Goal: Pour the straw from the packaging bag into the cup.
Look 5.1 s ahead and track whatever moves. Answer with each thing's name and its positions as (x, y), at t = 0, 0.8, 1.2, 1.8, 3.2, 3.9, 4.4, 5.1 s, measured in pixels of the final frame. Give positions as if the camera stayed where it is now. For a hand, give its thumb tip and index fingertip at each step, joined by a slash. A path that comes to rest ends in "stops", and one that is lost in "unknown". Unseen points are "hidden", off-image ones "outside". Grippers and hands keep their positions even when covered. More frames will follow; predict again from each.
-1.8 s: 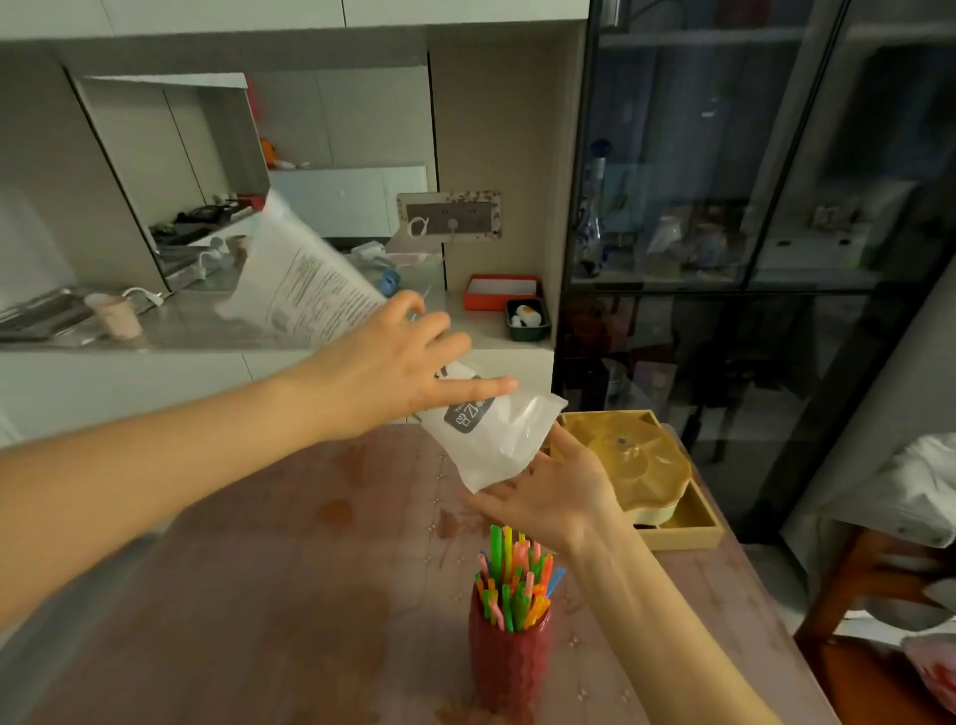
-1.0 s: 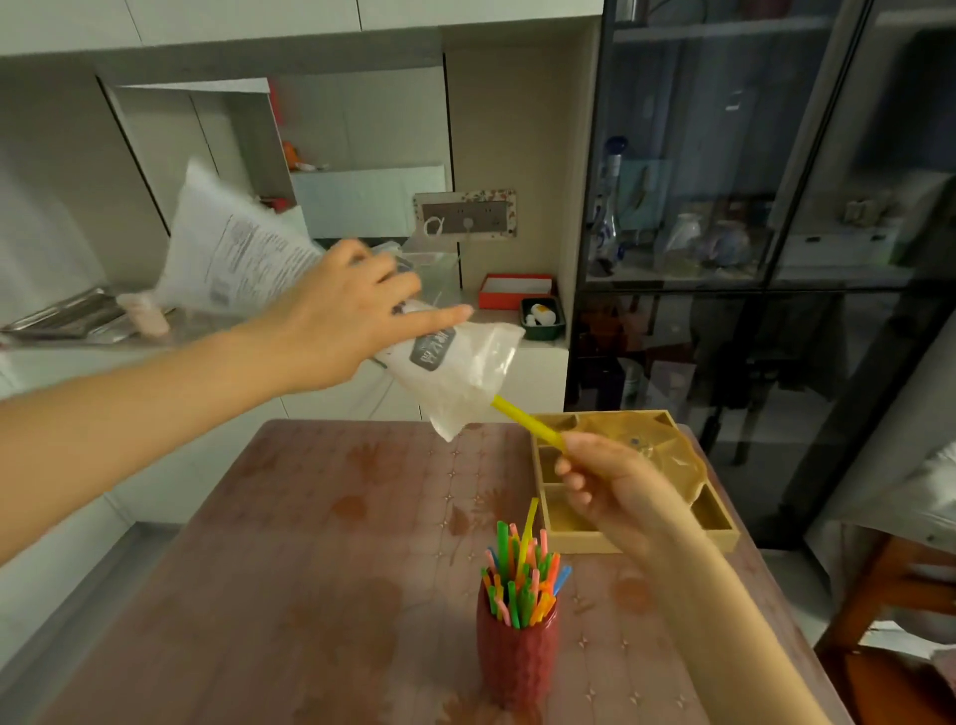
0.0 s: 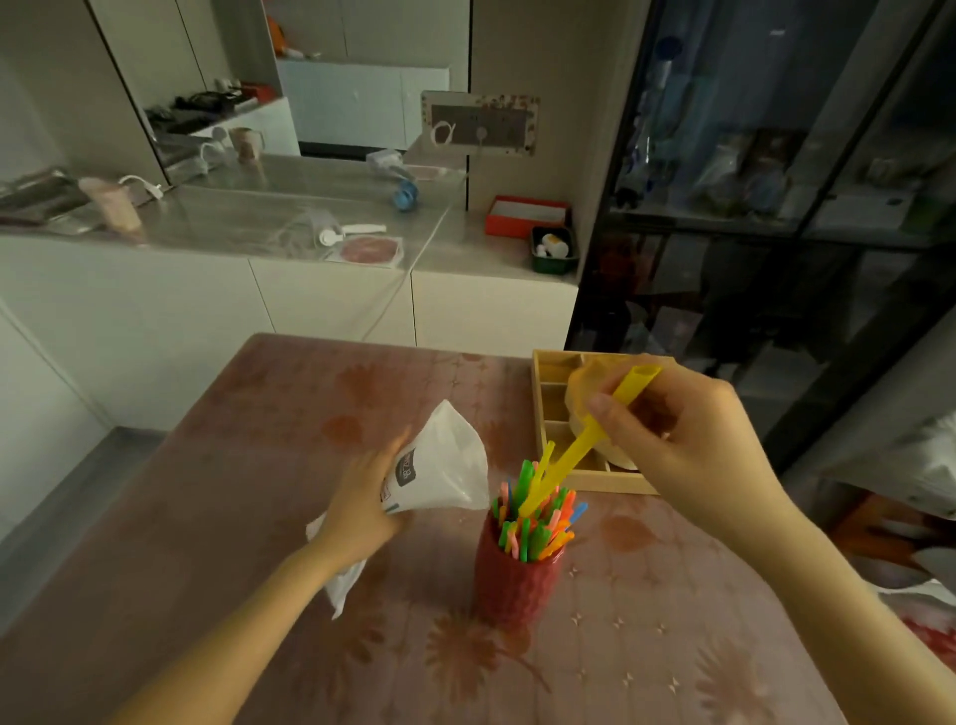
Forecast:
white plastic packaging bag: (403, 490) (423, 477) (434, 428) (481, 399) (352, 220) (370, 578) (387, 590) (386, 603)
yellow straw: (586, 442) (535, 496) (535, 496) (535, 496) (535, 496) (535, 496) (535, 496) hidden
pink straw: hidden (434, 457) hidden hidden (577, 359) (556, 448) hidden hidden
left hand: (421, 507)/(413, 431) (424, 509)/(415, 429) (413, 454)/(446, 365) (480, 463)/(510, 340) (391, 299)/(469, 228) (423, 547)/(392, 498) (454, 461)/(449, 440) (453, 510)/(457, 479)
right hand: (590, 392)/(586, 405) (515, 477)/(521, 431) (527, 432)/(504, 396) (594, 398)/(572, 338) (612, 373)/(601, 373) (565, 371)/(577, 386) (516, 453)/(504, 423) (592, 521)/(588, 468)

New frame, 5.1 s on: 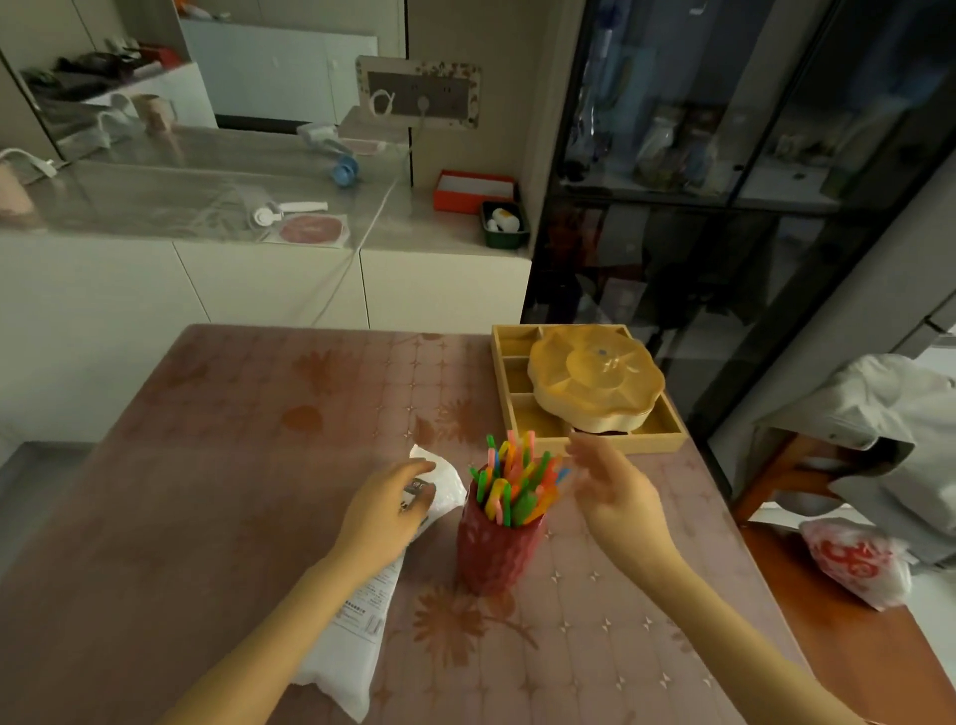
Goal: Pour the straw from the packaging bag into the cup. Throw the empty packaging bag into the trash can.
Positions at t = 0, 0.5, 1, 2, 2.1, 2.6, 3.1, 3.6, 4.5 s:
white plastic packaging bag: (373, 586) (376, 583) (379, 581) outside outside outside outside outside outside
left hand: (434, 486)/(434, 456) (506, 548)/(500, 451) (398, 552)/(371, 545) outside outside outside outside outside outside
right hand: (571, 480)/(564, 431) (469, 538)/(516, 484) (497, 564)/(551, 506) outside outside outside outside outside outside

